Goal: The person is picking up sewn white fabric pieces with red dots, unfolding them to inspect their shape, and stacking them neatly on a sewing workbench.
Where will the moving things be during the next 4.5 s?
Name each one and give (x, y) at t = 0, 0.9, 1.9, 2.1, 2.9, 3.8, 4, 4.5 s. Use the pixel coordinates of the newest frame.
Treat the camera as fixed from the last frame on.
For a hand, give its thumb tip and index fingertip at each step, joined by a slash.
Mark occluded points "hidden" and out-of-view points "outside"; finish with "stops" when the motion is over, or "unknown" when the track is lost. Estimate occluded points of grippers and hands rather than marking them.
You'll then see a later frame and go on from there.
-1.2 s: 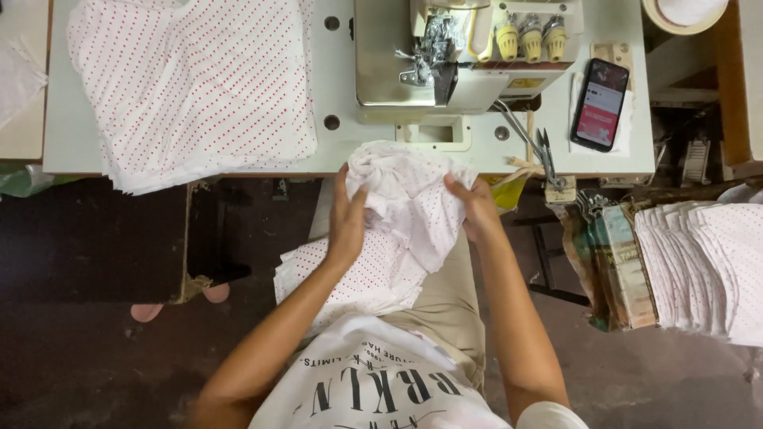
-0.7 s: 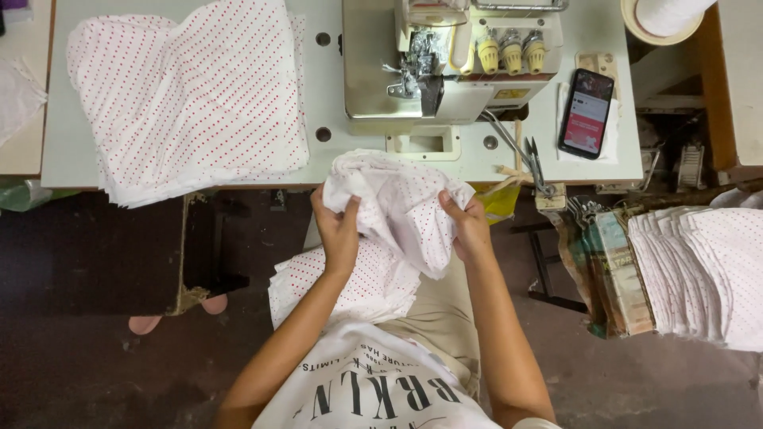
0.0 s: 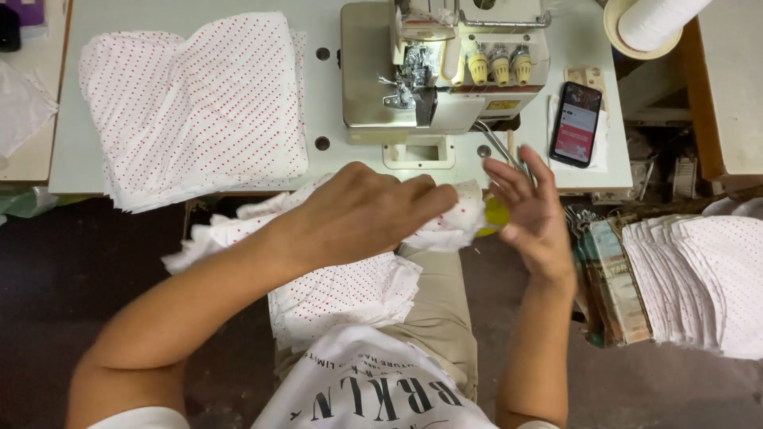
white red-dotted fabric shorts: (340, 220) (19, 8) (182, 93) (182, 96) (186, 102) (195, 116) stops
right hand: (498, 231)/(528, 142) (264, 26)/outside (291, 67)/(278, 59) (245, 59)/(254, 52) (252, 42)/(238, 30) (296, 108)/(288, 109) (374, 194)/(364, 191) (391, 269)/(388, 251)

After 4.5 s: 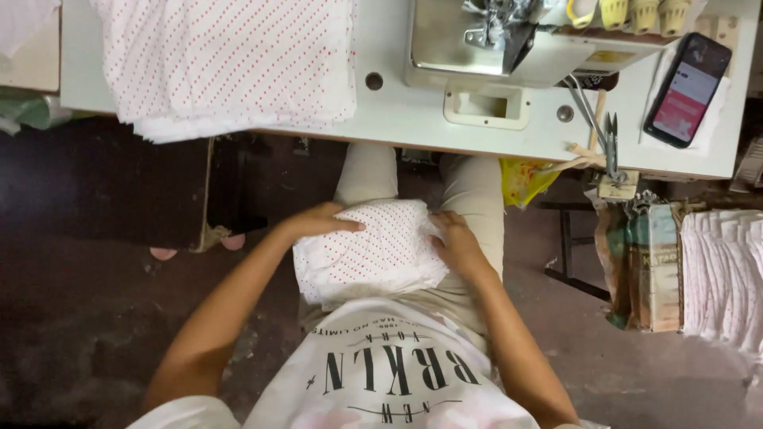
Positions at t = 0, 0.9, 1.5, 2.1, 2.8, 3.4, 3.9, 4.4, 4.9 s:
bundle of red-dotted fabric pieces: (370, 250) (401, 230) (437, 219) (420, 223) (414, 234) stops
white red-dotted fabric shorts: hidden hidden hidden hidden (434, 232) (472, 162) (454, 196) (246, 58) (209, 3)
left hand: (359, 224)/(347, 216) (383, 244)/(379, 231) (348, 190)/(349, 158) (328, 250)/(347, 251) (379, 216)/(382, 216) (483, 129)/(484, 120) (447, 173)/(439, 165) outside (33, 45)/(55, 32)
right hand: (429, 239)/(428, 217) (439, 228)/(443, 205) (549, 194)/(547, 198) (512, 285)/(489, 260) (501, 206)/(500, 201) (480, 195)/(486, 183) (446, 208)/(461, 145) outside (335, 61)/(303, 59)

